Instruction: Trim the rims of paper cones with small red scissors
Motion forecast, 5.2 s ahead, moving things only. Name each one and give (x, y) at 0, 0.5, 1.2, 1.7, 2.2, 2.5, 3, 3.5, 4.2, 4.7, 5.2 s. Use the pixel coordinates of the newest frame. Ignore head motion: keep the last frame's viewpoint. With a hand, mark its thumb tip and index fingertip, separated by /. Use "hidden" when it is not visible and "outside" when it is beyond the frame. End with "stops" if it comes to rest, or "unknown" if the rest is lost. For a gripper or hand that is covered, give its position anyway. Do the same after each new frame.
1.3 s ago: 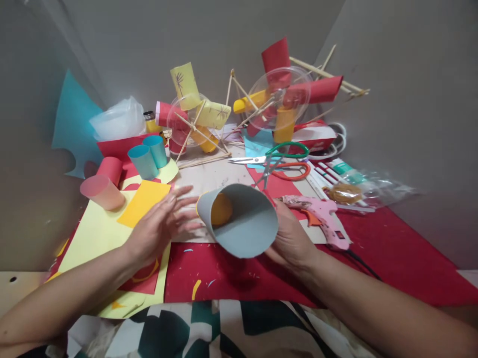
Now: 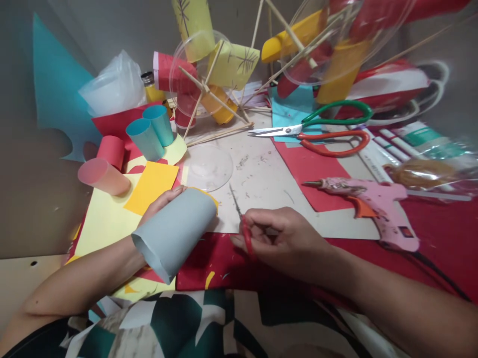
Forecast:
gray-blue paper cone with yellow base: (175, 234) (167, 238) (172, 245) (181, 245) (185, 245) (187, 244) (189, 242) (185, 242) (184, 243) (183, 246) (182, 248)
small red scissors: (243, 221) (235, 228) (236, 228) (236, 229) (240, 232) (239, 231) (237, 229) (239, 229) (239, 230) (240, 232) (240, 234)
left hand: (184, 190)/(191, 197) (178, 195)/(181, 193) (181, 200)/(194, 200) (183, 201)/(194, 203) (187, 199)/(208, 212) (186, 200)/(207, 210) (187, 198)/(211, 211) (187, 197)/(202, 209) (190, 198)/(199, 205) (192, 199)/(202, 210) (193, 200)/(202, 211)
right hand: (237, 239)/(262, 246) (238, 246)/(259, 246) (238, 245)/(259, 245) (227, 251)/(258, 255) (225, 251)/(255, 256) (226, 249)/(260, 252) (224, 248)/(258, 254) (226, 249)/(261, 254) (230, 246)/(266, 253) (232, 253)/(266, 256) (231, 257)/(267, 257)

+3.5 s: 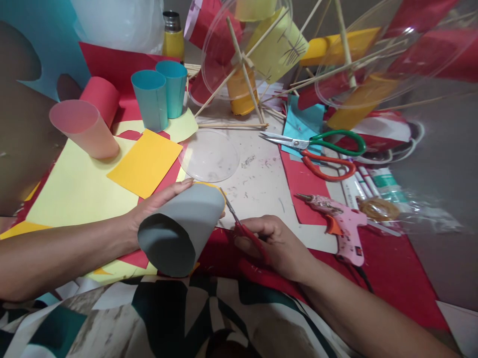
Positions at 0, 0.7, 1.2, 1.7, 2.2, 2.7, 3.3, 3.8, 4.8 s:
gray-blue paper cone with yellow base: (180, 229) (180, 230) (179, 234) (178, 236) (176, 234) (175, 240) (176, 249) (178, 249) (178, 255)
small red scissors: (240, 226) (240, 226) (240, 229) (241, 231) (239, 229) (240, 233) (239, 238) (240, 237) (236, 237)
left hand: (192, 181)/(205, 198) (197, 182)/(204, 193) (201, 185)/(207, 198) (203, 186)/(206, 200) (201, 184)/(203, 200) (204, 191)/(207, 202) (209, 200)/(210, 211) (207, 199)/(213, 214) (208, 202)/(213, 218)
right hand: (226, 244)/(256, 252) (230, 242)/(260, 252) (231, 249)/(260, 256) (230, 252)/(261, 256) (229, 246)/(265, 252) (232, 255)/(260, 259) (231, 255)/(258, 263) (230, 260)/(266, 260) (228, 249)/(263, 260)

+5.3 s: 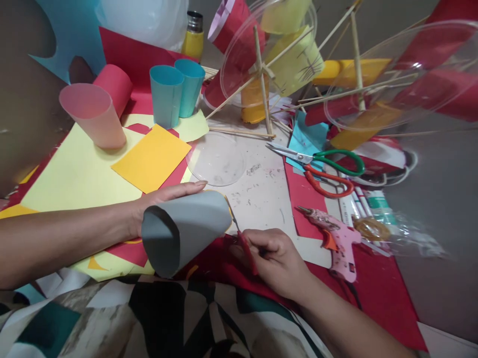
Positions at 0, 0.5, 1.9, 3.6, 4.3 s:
gray-blue paper cone with yellow base: (185, 230) (183, 243) (186, 231) hidden (183, 244)
left hand: (207, 184)/(212, 204) (216, 199)/(219, 208) (209, 183)/(216, 204) unknown
right hand: (232, 247)/(263, 263) (232, 256)/(264, 264) (235, 242)/(261, 262) (234, 257)/(271, 262) (232, 259)/(263, 262)

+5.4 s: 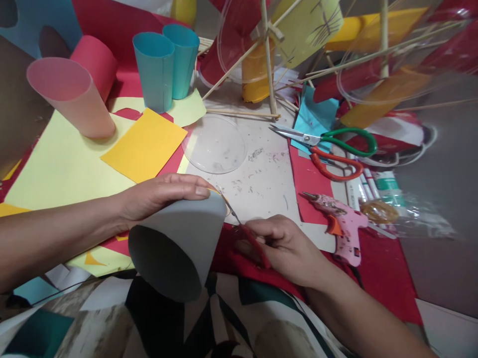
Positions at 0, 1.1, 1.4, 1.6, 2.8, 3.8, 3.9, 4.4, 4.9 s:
gray-blue paper cone with yellow base: (178, 246) (180, 251) (180, 252) (180, 251) (218, 215) (331, 233) stops
small red scissors: (243, 230) (247, 233) (246, 232) (247, 230) (295, 206) (414, 206) outside hidden hidden
left hand: (216, 193)/(223, 201) (217, 198)/(224, 203) (218, 198)/(222, 203) (219, 197)/(223, 203) (214, 174)/(225, 184) (280, 138)/(250, 159) (312, 135)/(267, 148) unknown
right hand: (233, 245)/(272, 251) (234, 254)/(267, 257) (237, 254)/(270, 255) (236, 251)/(270, 254) (300, 205)/(298, 247) outside/(362, 210) unknown

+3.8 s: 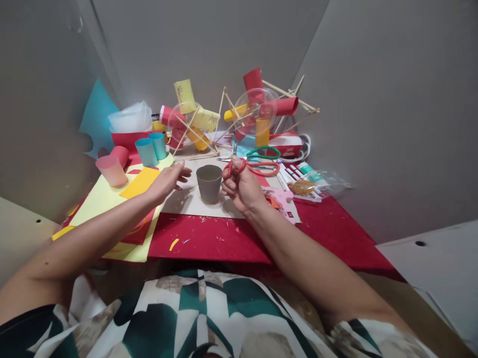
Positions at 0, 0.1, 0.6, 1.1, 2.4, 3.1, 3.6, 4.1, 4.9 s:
gray-blue paper cone with yellow base: (209, 184) (209, 184) (209, 184) (209, 184) (220, 174) (197, 156) (222, 171) (235, 166) (208, 166)
small red scissors: (234, 167) (238, 162) (229, 184) (251, 161) (275, 147) (260, 153) (252, 163) (261, 163) (243, 166)
left hand: (188, 159)/(194, 174) (187, 155)/(191, 165) (211, 178)/(207, 182) (186, 234)/(196, 219) (214, 185)/(211, 182) (199, 156)/(199, 150) (226, 183)/(220, 186) (215, 196)/(215, 144) (212, 181)/(214, 160)
right hand: (237, 148)/(227, 176) (241, 146)/(230, 176) (236, 181)/(235, 211) (265, 148)/(244, 188) (299, 127)/(257, 167) (264, 146)/(242, 159) (253, 148)/(237, 165) (251, 149)/(227, 160) (247, 154)/(224, 170)

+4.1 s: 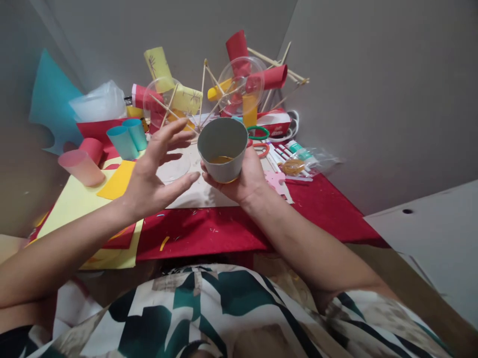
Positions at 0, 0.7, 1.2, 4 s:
gray-blue paper cone with yellow base: (223, 151) (190, 153) (196, 166) hidden
small red scissors: (250, 145) (231, 151) (233, 153) (178, 209)
left hand: (201, 188)/(195, 124) (196, 171)/(197, 146) (206, 185)/(207, 160) unknown
right hand: (239, 130)/(213, 145) (234, 136)/(211, 157) (236, 139)/(213, 159) (176, 220)/(193, 220)

